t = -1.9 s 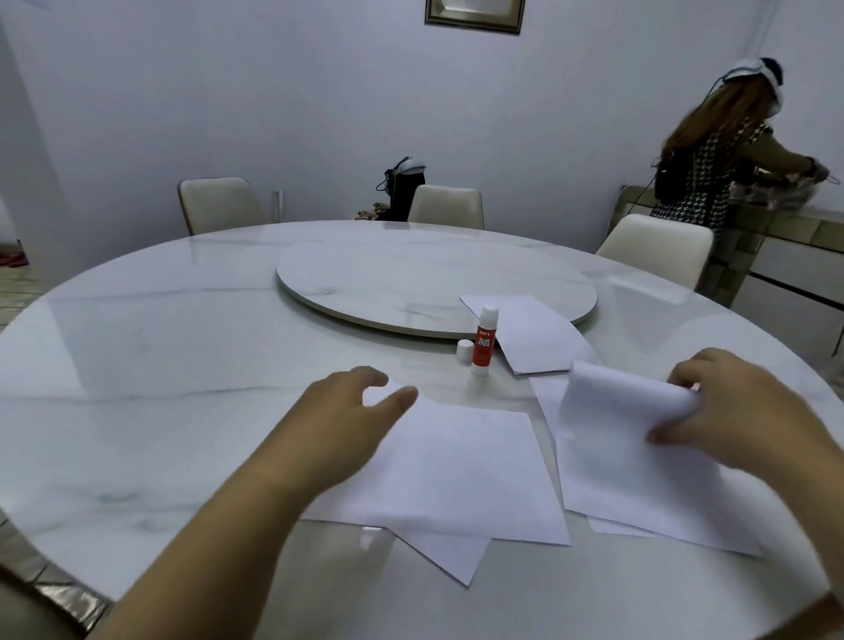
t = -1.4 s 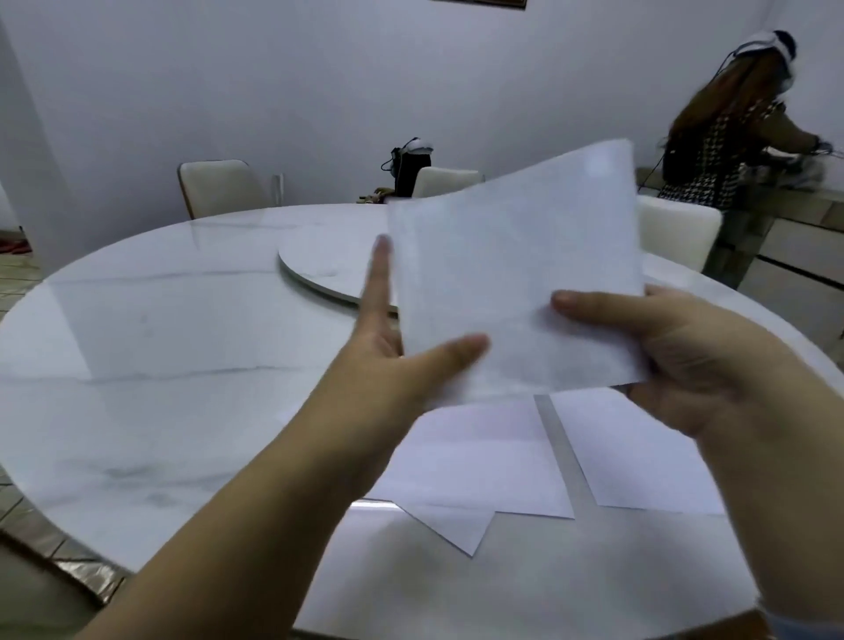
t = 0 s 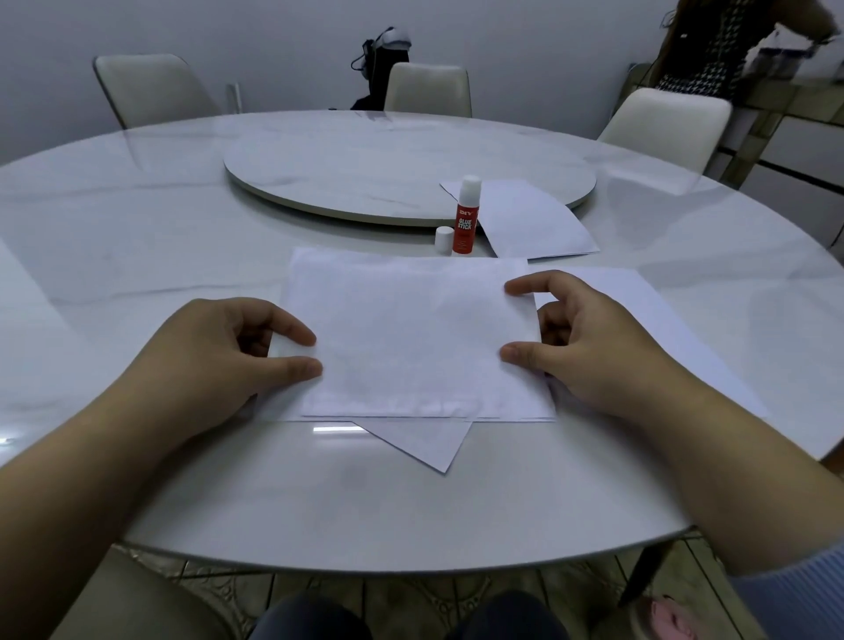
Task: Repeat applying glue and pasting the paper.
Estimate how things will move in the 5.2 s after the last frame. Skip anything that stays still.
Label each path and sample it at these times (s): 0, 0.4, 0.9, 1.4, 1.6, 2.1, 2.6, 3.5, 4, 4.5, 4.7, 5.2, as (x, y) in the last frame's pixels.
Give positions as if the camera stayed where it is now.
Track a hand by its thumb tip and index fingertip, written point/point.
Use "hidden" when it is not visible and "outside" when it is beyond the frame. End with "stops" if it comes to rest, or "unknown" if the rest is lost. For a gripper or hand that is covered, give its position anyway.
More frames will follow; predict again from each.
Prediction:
white paper sheet: (411, 337) (413, 336) (411, 336) (395, 352) (395, 352) (395, 352) (378, 319) (524, 140) (499, 145) stops
white paper sheet: (425, 441) (425, 441) (425, 441) (425, 441) (425, 441) (425, 441) (425, 441) (425, 441) (366, 356) (349, 376) (361, 379) (367, 388)
red and white glue stick: (466, 222) (466, 222) (466, 222) (466, 222) (466, 222) (466, 222) (466, 222) (466, 222) (466, 222) (446, 180) (405, 201) (400, 240)
left hand: (328, 360)/(315, 345) (326, 369)/(314, 351) (320, 373)/(312, 352) (369, 288)/(348, 232) (385, 329)/(368, 277) (320, 323)/(314, 275) (323, 318)/(303, 263) (341, 312)/(334, 261) (325, 311)/(333, 265) (317, 316)/(353, 287) (383, 280)/(373, 253) (372, 298)/(370, 262)
right hand: (498, 344)/(501, 285) (499, 347)/(503, 285) (500, 350)/(505, 286) (493, 307)/(479, 231) (443, 327)/(447, 277) (444, 329)/(471, 279) (482, 322)/(485, 233) (563, 217)/(563, 190) (459, 225)/(496, 209) (441, 195)/(441, 211) (402, 199)/(414, 197) (385, 222)/(401, 232)

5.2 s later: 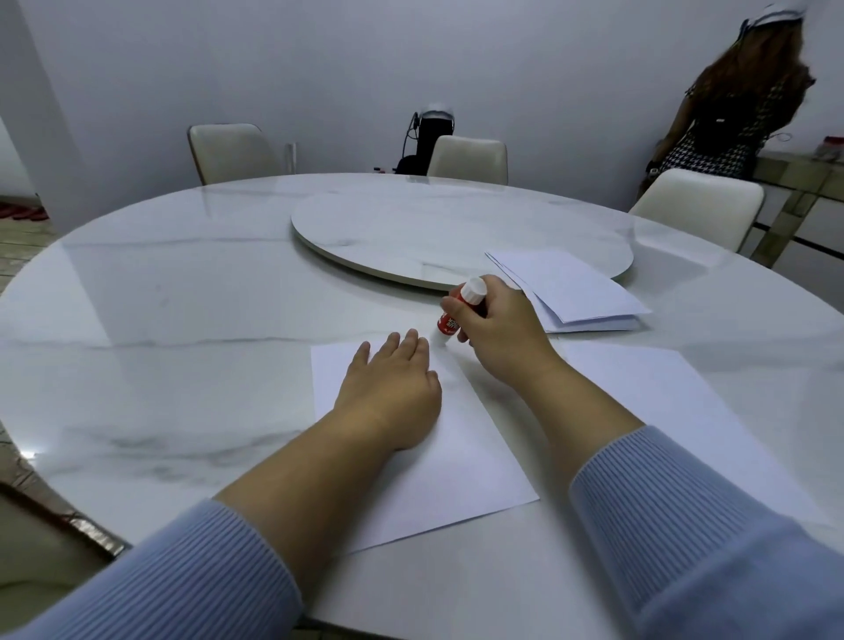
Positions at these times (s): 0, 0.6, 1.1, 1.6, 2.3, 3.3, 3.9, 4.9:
white paper sheet: (422, 451) (422, 451) (403, 420) (368, 391) (421, 422) stops
red and white glue stick: (456, 311) (505, 398) (635, 349) (524, 319) (520, 399) (499, 324) (559, 441) (532, 343)
left hand: (426, 362)/(424, 327) (425, 365)/(422, 328) (441, 384)/(495, 353) (472, 381)/(453, 343) (469, 385)/(454, 340) (480, 398)/(464, 346) (479, 398)/(465, 347) (501, 416)/(487, 357)
right hand: (445, 295)/(456, 303) (478, 373)/(498, 384) (638, 306)/(641, 333) (515, 290)/(522, 306) (499, 369)/(517, 380) (489, 319)/(490, 322) (532, 417)/(533, 422) (511, 339)/(508, 335)

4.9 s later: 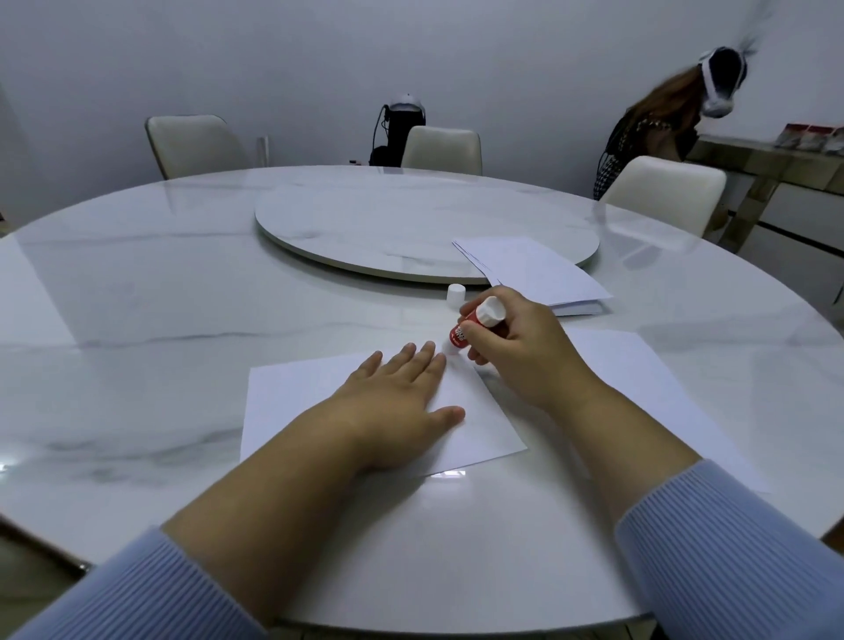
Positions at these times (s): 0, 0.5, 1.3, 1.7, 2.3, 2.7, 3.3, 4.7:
white paper sheet: (646, 393) (646, 393) (646, 393) (646, 393) (634, 260) (418, 319) (396, 382) (392, 396)
red and white glue stick: (472, 326) (572, 298) (456, 276) (465, 284) stops
left hand: (460, 403)/(448, 345) (457, 403)/(455, 347) (467, 413)/(474, 351) (464, 409)/(477, 351) (405, 289)/(423, 248) (350, 329)/(316, 233) (312, 363)/(317, 367) (300, 390)/(308, 383)
right hand: (467, 325)/(464, 321) (573, 294)/(571, 296) (463, 296)/(472, 277) (595, 400)/(572, 335) (698, 226)/(648, 213) (521, 284)/(519, 231) (471, 384)/(479, 360) (462, 414)/(474, 390)

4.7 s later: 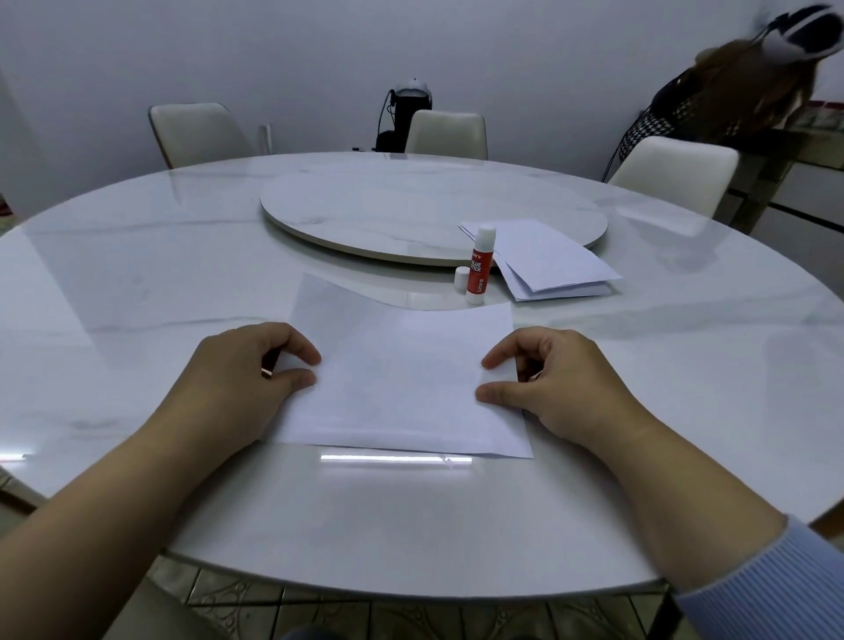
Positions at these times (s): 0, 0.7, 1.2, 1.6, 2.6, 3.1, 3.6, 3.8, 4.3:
white paper sheet: (543, 256) (543, 256) (543, 256) (543, 256) (551, 242) (506, 268) (419, 318) (429, 313) (433, 348)
white paper sheet: (402, 376) (441, 399) stops
stack of white paper sheets: (547, 293) (547, 293) (547, 293) (547, 293) (525, 247) (490, 274) (413, 335) (424, 327) (431, 360)
left hand: (313, 370)/(320, 363) (370, 353)/(367, 310) (384, 363)/(381, 316) (397, 367)/(383, 312) (383, 358)/(382, 315) (349, 316)/(358, 285) (347, 303)/(341, 282) (340, 304)/(350, 258) (352, 340)/(357, 305)
right hand: (472, 392)/(484, 369) (410, 363)/(436, 322) (446, 370)/(464, 326) (522, 354)/(552, 337) (569, 280)/(545, 264) unknown

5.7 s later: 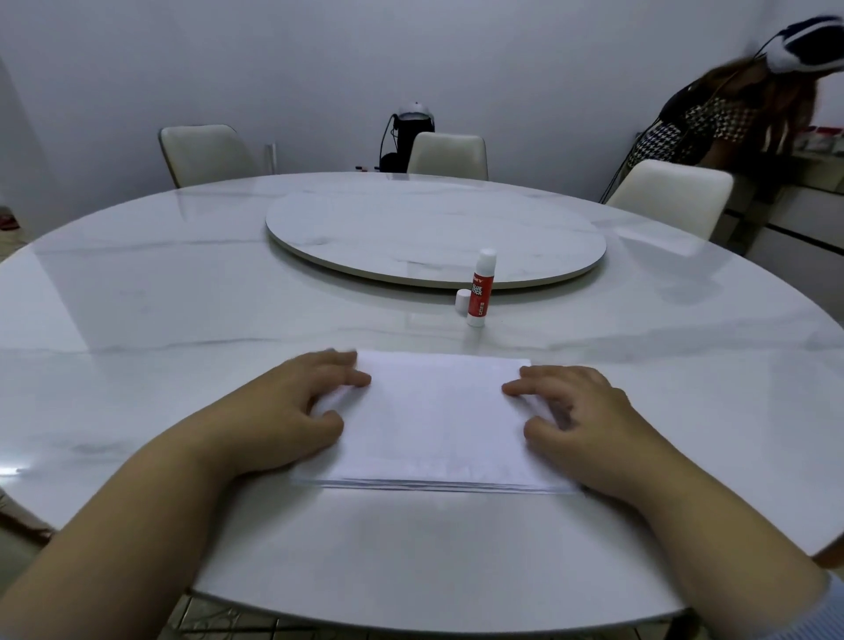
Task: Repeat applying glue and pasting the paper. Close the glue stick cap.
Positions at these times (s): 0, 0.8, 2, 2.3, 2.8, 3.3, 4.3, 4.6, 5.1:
white paper sheet: (438, 417) (454, 424) stops
red and white glue stick: (481, 289) (481, 283) (405, 310) (407, 313) (415, 321) (422, 329) (430, 345) (425, 342) (423, 342)
white glue stick cap: (463, 301) (463, 301) (463, 301) (463, 301) (463, 301) (463, 301) (463, 301) (467, 300) (426, 277)
left hand: (344, 416)/(383, 369) (439, 364)/(431, 309) (402, 302)/(411, 286) (405, 304)/(411, 287) (414, 314)/(420, 299) (422, 319)/(428, 302) (426, 324)/(450, 315) (421, 320)/(449, 307) (417, 317)/(447, 317)
right hand: (525, 418)/(494, 382) (457, 288)/(477, 293) (422, 347)/(426, 331) (436, 327)/(421, 341) (415, 372)/(419, 356) (429, 378)/(419, 342) (474, 314)/(455, 286) (462, 311)/(459, 292) (433, 289)/(423, 269)

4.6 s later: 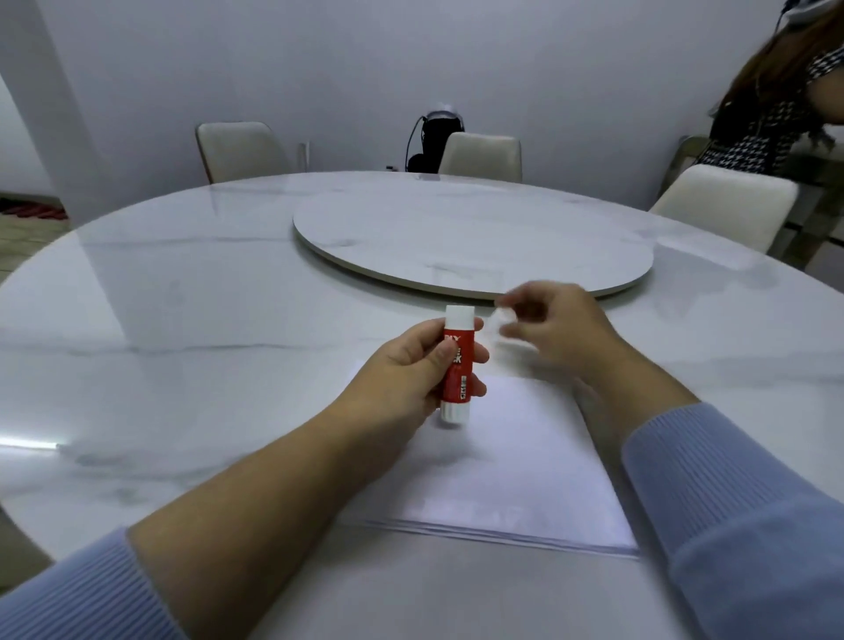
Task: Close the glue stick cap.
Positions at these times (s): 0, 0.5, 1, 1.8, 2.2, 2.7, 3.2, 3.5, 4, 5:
red and white glue stick: (456, 366) (455, 365) (455, 360) (451, 359) (454, 359) (445, 353) (452, 357) (449, 356) (447, 355) (445, 309)
white glue stick cap: (504, 317) (467, 298) (462, 300) (457, 298) (462, 295) (450, 290) (456, 290) (456, 288) (454, 287) (458, 264)
left hand: (452, 338)/(485, 325) (448, 334)/(482, 337) (443, 329)/(483, 340) (442, 328)/(485, 338) (443, 319)/(489, 339) (441, 319)/(482, 337) (447, 319)/(489, 341) (445, 317)/(484, 337) (444, 316)/(483, 339) (417, 306)/(444, 297)
right hand: (495, 326)/(493, 305) (469, 307)/(458, 282) (464, 296)/(444, 275) (465, 306)/(445, 284) (465, 303)/(453, 274) (475, 296)/(443, 276) (460, 286)/(446, 273) (459, 295)/(443, 270) (467, 296)/(444, 264) (446, 295)/(450, 237)

